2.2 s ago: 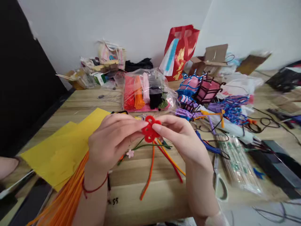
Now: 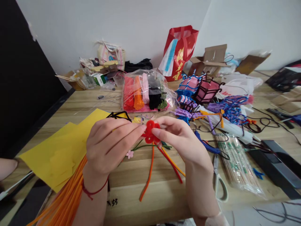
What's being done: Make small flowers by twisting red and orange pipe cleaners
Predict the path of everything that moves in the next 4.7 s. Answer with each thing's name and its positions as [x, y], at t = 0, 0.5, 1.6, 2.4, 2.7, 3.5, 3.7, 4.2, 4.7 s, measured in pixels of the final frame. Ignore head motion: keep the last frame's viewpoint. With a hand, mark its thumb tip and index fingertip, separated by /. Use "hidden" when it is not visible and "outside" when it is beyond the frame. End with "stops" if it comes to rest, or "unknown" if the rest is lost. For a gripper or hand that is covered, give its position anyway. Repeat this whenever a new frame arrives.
red pipe cleaner flower: [151, 132] [150, 130] [147, 126] [144, 133] [144, 129] [147, 129] [147, 128] [147, 123] [123, 120]
left hand: [136, 134]/[150, 128] [142, 133]/[141, 137] [145, 128]/[144, 128] [134, 124]/[137, 127] [133, 127]/[133, 132] [128, 135]/[143, 129] [129, 136]/[144, 128] [134, 129]/[140, 126] [126, 119]/[125, 116]
right hand: [148, 131]/[149, 130] [149, 131]/[148, 127] [151, 124]/[151, 122] [147, 128]/[148, 127] [143, 131]/[146, 120] [145, 130]/[146, 124] [145, 131]/[148, 123] [148, 127]/[148, 117] [127, 141]/[124, 126]

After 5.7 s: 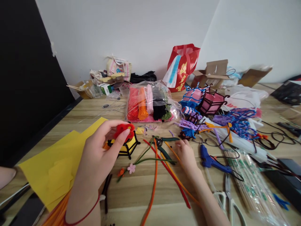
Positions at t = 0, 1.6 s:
red pipe cleaner flower: [125, 131] [133, 132]
left hand: [129, 131]/[127, 127] [135, 132]/[134, 128]

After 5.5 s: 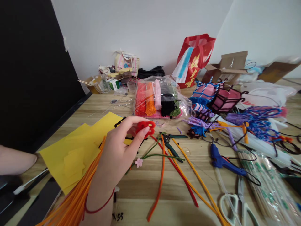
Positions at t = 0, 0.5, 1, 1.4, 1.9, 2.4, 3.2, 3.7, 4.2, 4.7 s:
red pipe cleaner flower: [146, 129] [146, 129] [146, 128] [156, 134] [159, 134] [159, 134] [156, 132] [153, 136] [154, 136] [155, 135]
left hand: [147, 128]/[148, 124] [148, 128]/[149, 125] [148, 126]/[149, 124] [157, 132]/[156, 129] [151, 127]/[156, 125] [159, 134]/[160, 130] [159, 132]/[160, 128] unknown

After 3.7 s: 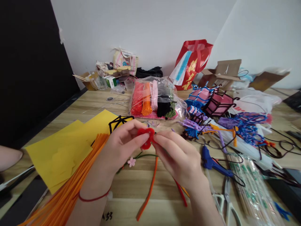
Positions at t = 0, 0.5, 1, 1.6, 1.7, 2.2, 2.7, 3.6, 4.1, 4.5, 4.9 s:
red pipe cleaner flower: [146, 137] [148, 137] [149, 136] [149, 135] [149, 134] [150, 136] [148, 133] [158, 143] [158, 142] [152, 132] [151, 132]
right hand: [155, 145]/[148, 144] [155, 138]/[155, 144] [156, 140]/[152, 142] [149, 141]/[153, 138] [148, 141]/[152, 139] [152, 137]/[154, 143] [147, 142]/[155, 140] [162, 141]/[162, 147] [159, 146]/[161, 147] [156, 138]/[155, 140] [150, 138]/[152, 138]

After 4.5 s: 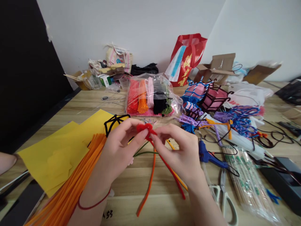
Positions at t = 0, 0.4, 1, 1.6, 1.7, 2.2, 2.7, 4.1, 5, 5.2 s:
red pipe cleaner flower: [147, 130] [145, 130] [144, 127] [151, 137] [151, 139] [150, 138] [149, 137] [150, 138] [148, 133] [146, 133]
left hand: [150, 130]/[147, 131] [147, 128]/[143, 128] [147, 132]/[143, 126] [140, 142]/[154, 139] [140, 144]/[153, 140] [143, 138]/[155, 138] [150, 137]/[154, 136] [140, 141]/[152, 136] [148, 133]/[151, 139] [150, 132]/[151, 140]
right hand: [150, 135]/[150, 138] [145, 135]/[147, 136] [143, 134]/[149, 140] [155, 134]/[159, 150] [156, 137]/[161, 151] [152, 139]/[155, 146] [156, 143]/[153, 146] [147, 147]/[155, 143] [151, 138]/[154, 139] [154, 139]/[150, 140]

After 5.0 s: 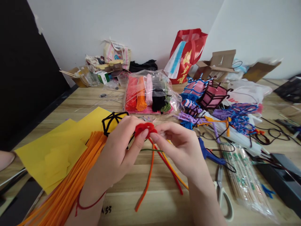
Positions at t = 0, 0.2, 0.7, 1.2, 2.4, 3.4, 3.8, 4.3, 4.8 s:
red pipe cleaner flower: [145, 131] [143, 130] [142, 127] [146, 129] [140, 128] [145, 126] [146, 133] [143, 137] [144, 129]
left hand: [145, 130]/[148, 136] [147, 129]/[148, 137] [144, 126]/[147, 132] [147, 129]/[150, 131] [141, 126]/[144, 124] [130, 116]/[144, 120] [147, 131]/[147, 127] [148, 131]/[147, 134] [147, 130]/[148, 123]
right hand: [148, 136]/[151, 136] [151, 137]/[147, 138] [152, 123]/[147, 148] [149, 133]/[157, 151] [146, 129]/[149, 138] [147, 129]/[155, 136] [148, 131]/[152, 128] [150, 139]/[150, 137] [147, 131]/[153, 130]

